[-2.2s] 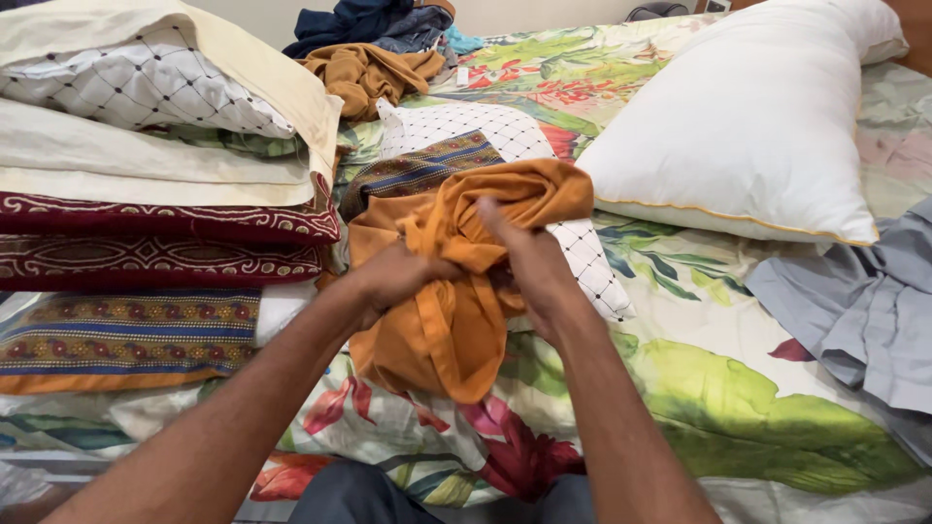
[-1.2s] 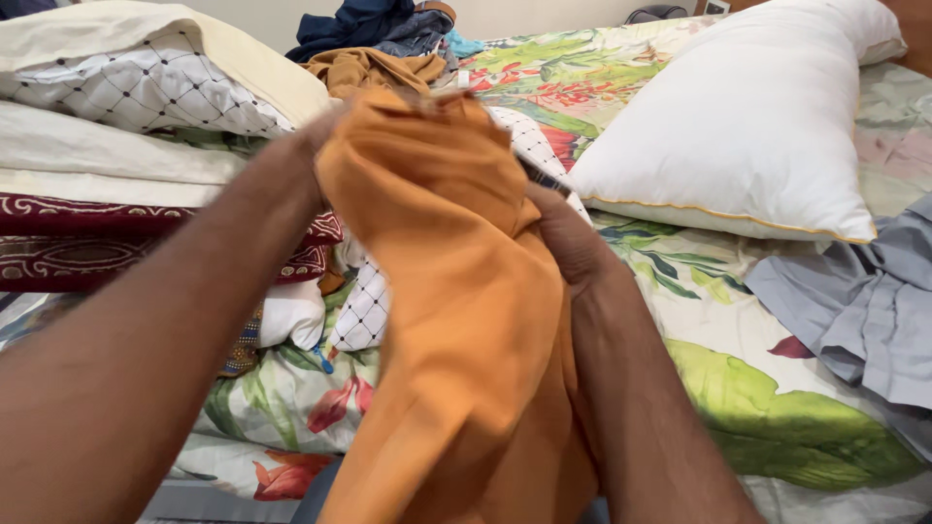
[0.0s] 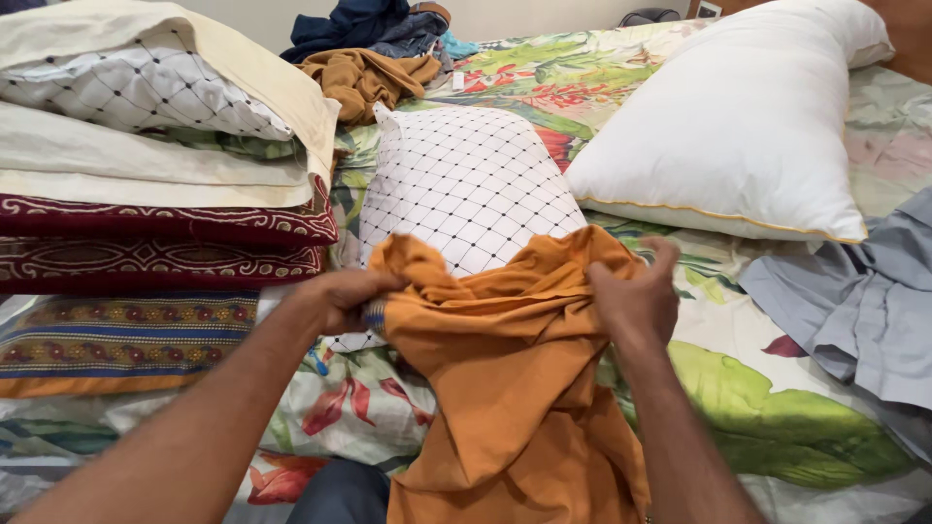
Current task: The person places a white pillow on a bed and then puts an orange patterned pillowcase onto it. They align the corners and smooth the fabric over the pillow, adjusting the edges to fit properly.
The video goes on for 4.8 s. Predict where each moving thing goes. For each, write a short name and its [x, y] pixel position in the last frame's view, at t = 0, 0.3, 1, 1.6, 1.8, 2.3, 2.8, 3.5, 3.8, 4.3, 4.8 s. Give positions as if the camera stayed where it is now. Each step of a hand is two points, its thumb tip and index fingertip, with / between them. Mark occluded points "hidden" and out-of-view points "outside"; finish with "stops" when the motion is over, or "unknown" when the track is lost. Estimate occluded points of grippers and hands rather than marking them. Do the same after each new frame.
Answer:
orange patterned pillowcase: [510, 378] [492, 371] [503, 389] [522, 412] [527, 410] [518, 395] [520, 392] [525, 389] [507, 394] [531, 383] [530, 378]
white pillow with black diamond pattern: [466, 201] [466, 201] [466, 201] [466, 201] [466, 201] [479, 216] [474, 216] [473, 212] [464, 214] [471, 213] [479, 216]
left hand: [408, 280]/[420, 290] [370, 246]/[375, 264] [397, 266]/[365, 226] [476, 338]/[469, 326] [482, 343]/[476, 315] [406, 309]/[398, 295] [383, 310]/[368, 285] [377, 332]/[380, 333] [383, 350]/[379, 346] [369, 367]/[367, 355] [363, 298]/[362, 306]
right hand: [594, 271]/[640, 245] [612, 221]/[635, 218] [573, 283]/[583, 264] [618, 319]/[630, 329] [622, 310]/[643, 315] [597, 281]/[608, 282] [589, 263]/[602, 263] [606, 258]/[612, 266] [547, 223]/[585, 198] [367, 318]/[363, 311] [404, 314]/[393, 305]

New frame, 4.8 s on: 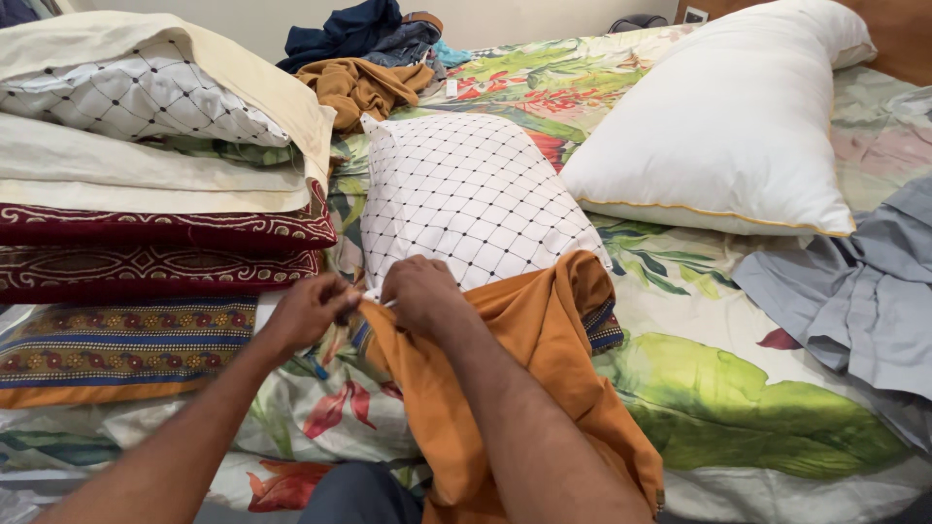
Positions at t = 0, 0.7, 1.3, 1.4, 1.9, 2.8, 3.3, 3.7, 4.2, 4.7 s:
orange patterned pillowcase: [524, 371] [469, 402] [511, 391] [520, 385] [522, 378] [508, 366] [482, 374] [498, 377] [488, 356] [502, 362]
white pillow with black diamond pattern: [469, 211] [477, 216] [470, 212] [470, 207] [464, 193] [458, 185] [443, 201] [439, 199] [439, 173] [434, 187]
left hand: [355, 297]/[354, 304] [373, 282]/[367, 278] [391, 273]/[374, 258] [411, 279]/[410, 276] [420, 273]/[393, 252] [383, 248]/[385, 267] [354, 265]/[336, 271] [489, 255]/[469, 259] [473, 189]/[459, 203] [516, 212]/[502, 213]
right hand: [396, 311]/[385, 302] [449, 315]/[460, 312] [599, 308]/[603, 306] [629, 295]/[636, 288] [613, 247]/[601, 235] [569, 226]/[561, 227] [572, 249]/[575, 250] [596, 238]/[591, 238] [578, 229]/[585, 237] [567, 220]/[551, 225]

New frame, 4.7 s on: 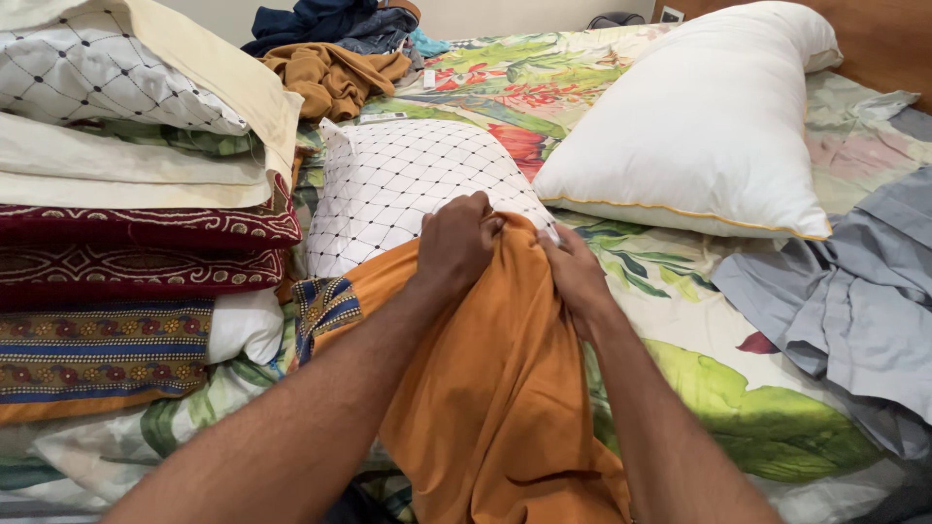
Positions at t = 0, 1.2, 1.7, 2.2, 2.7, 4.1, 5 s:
orange patterned pillowcase: [481, 371] [428, 372] [483, 363] [484, 370] [487, 349] [474, 371] [470, 372]
white pillow with black diamond pattern: [415, 192] [433, 198] [439, 196] [439, 206] [433, 167] [441, 202] [426, 192]
left hand: [497, 220]/[483, 221] [366, 270]/[326, 256] [425, 237]/[413, 266] [337, 290]/[363, 345] [327, 251]/[382, 251] [336, 304]/[320, 304] [507, 243]/[482, 230]
right hand: [548, 229]/[532, 234] [505, 266]/[515, 272] [429, 259]/[415, 230] [401, 289]/[414, 272] [367, 267]/[414, 209] [533, 260]/[567, 270] [511, 224]/[534, 263]

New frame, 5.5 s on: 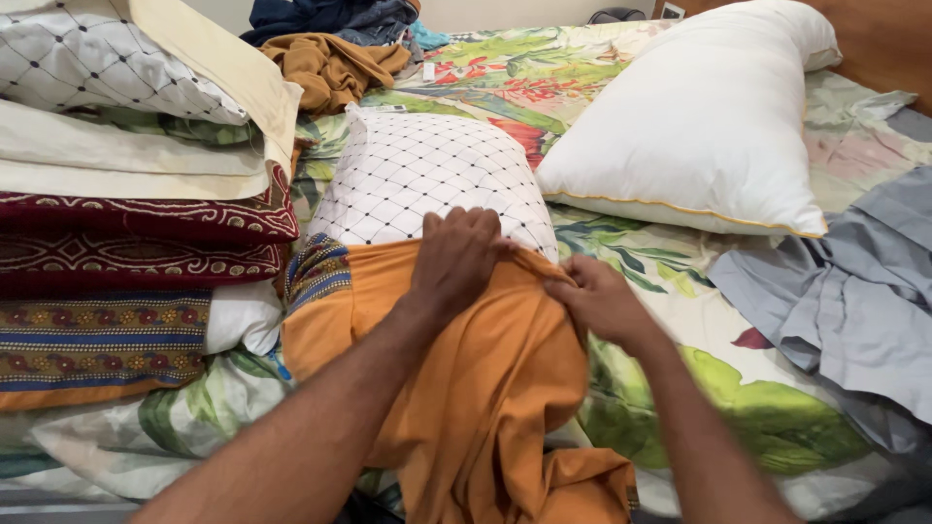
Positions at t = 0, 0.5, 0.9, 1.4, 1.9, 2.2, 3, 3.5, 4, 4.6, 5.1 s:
orange patterned pillowcase: [466, 371] [469, 377] [470, 367] [470, 376] [474, 379] [473, 380] [474, 376] [471, 380] [470, 367] [461, 371] [456, 346]
left hand: [513, 242]/[491, 239] [500, 232]/[476, 229] [514, 236]/[496, 223] [512, 260]/[501, 241] [513, 245]/[500, 236] [522, 253]/[503, 234] [509, 245]/[504, 240] [497, 255]/[499, 241] [499, 232]/[500, 225] [434, 241]/[412, 235] [399, 217]/[378, 226]
right hand: [544, 281]/[550, 283] [536, 260]/[515, 282] [551, 274]/[561, 271] [559, 271]/[537, 278] [544, 295]/[538, 297] [553, 283]/[549, 293] [538, 277]/[533, 278] [549, 260]/[538, 274] [569, 279]/[533, 302] [570, 218]/[559, 268] [511, 190]/[531, 222]

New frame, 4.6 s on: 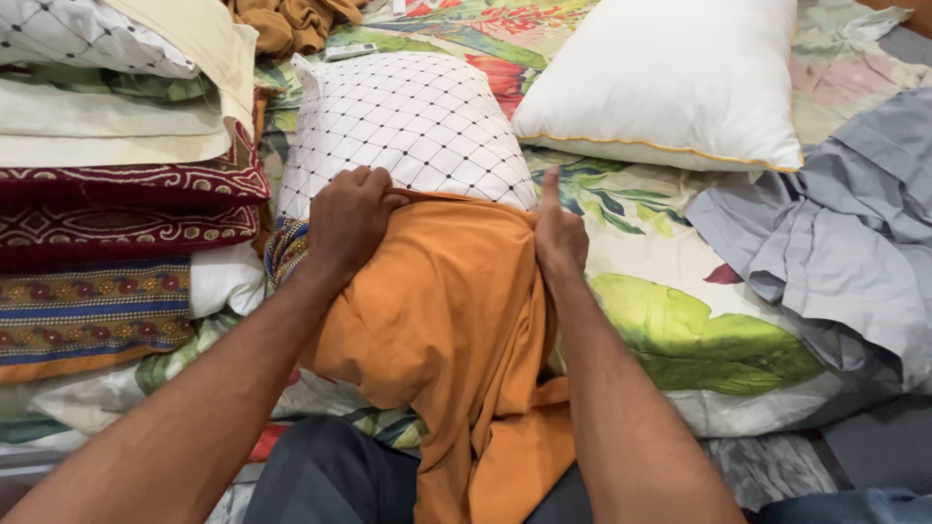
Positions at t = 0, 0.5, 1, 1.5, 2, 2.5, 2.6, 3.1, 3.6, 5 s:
orange patterned pillowcase: [444, 327] [438, 303] [525, 292] [497, 313] [453, 335] [416, 313] [431, 318] [438, 312] [427, 318] [423, 295]
white pillow with black diamond pattern: [405, 137] [404, 121] [425, 118] [419, 155] [413, 162] [402, 137] [402, 139] [397, 129] [395, 129] [367, 119]
left hand: [410, 197]/[387, 192] [375, 174]/[354, 185] [370, 184]/[377, 193] [321, 260]/[346, 274] [337, 272]/[291, 203] [325, 254]/[327, 266] [319, 243]/[330, 246] [319, 239]/[319, 239] [312, 184]/[322, 191] [301, 231]/[305, 232]
right hand: [551, 169]/[542, 222] [486, 140]/[510, 174] [311, 201]/[316, 210] [291, 234]/[309, 213] [405, 244]/[443, 240] [345, 171]/[386, 170] [373, 188]/[418, 191] [464, 148]/[502, 171] [453, 178]/[484, 194] [455, 113]/[469, 112]

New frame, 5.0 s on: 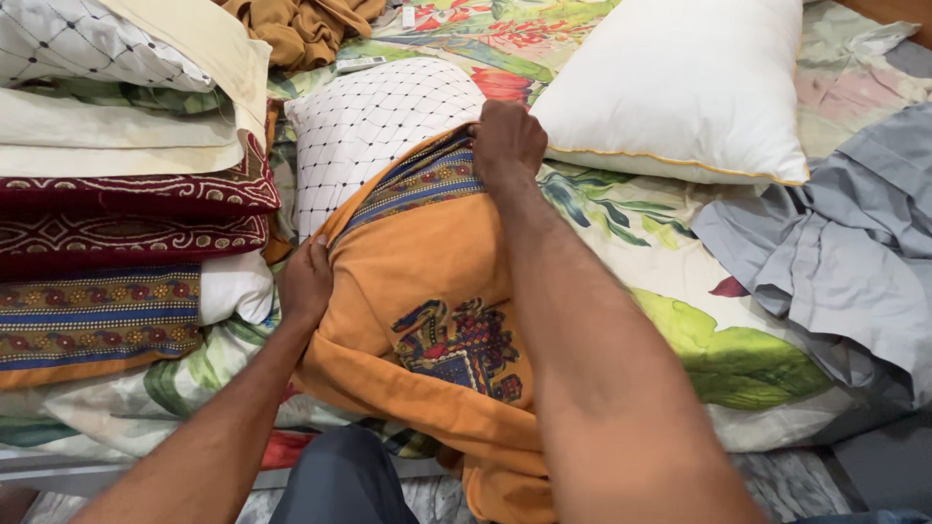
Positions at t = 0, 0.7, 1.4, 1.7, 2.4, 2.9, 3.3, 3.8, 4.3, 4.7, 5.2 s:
orange patterned pillowcase: [437, 306] [449, 314] [453, 315] [474, 309] [444, 311] [460, 308] [456, 306] [445, 307] [432, 315] [442, 316] [443, 316]
white pillow with black diamond pattern: [386, 131] [413, 132] [411, 131] [407, 125] [417, 126] [414, 128] [408, 126] [414, 126] [416, 117] [412, 118] [404, 123]
left hand: [319, 240]/[322, 240] [332, 234]/[332, 247] [529, 174]/[522, 142] [519, 148]/[510, 139] [418, 175]/[391, 176] [298, 273]/[321, 274] [300, 254]/[297, 249] [311, 242]/[304, 237] [333, 213]/[337, 214] [327, 222]/[324, 218] [401, 169]/[391, 171]
right hand: [473, 127]/[487, 125] [488, 222]/[497, 242] [468, 237]/[541, 212] [501, 213]/[537, 197] [518, 242]/[538, 230] [334, 274]/[336, 224] [327, 294]/[324, 237] [333, 308]/[341, 301] [353, 250]/[388, 216] [384, 253]/[404, 219] [445, 212]/[456, 172]

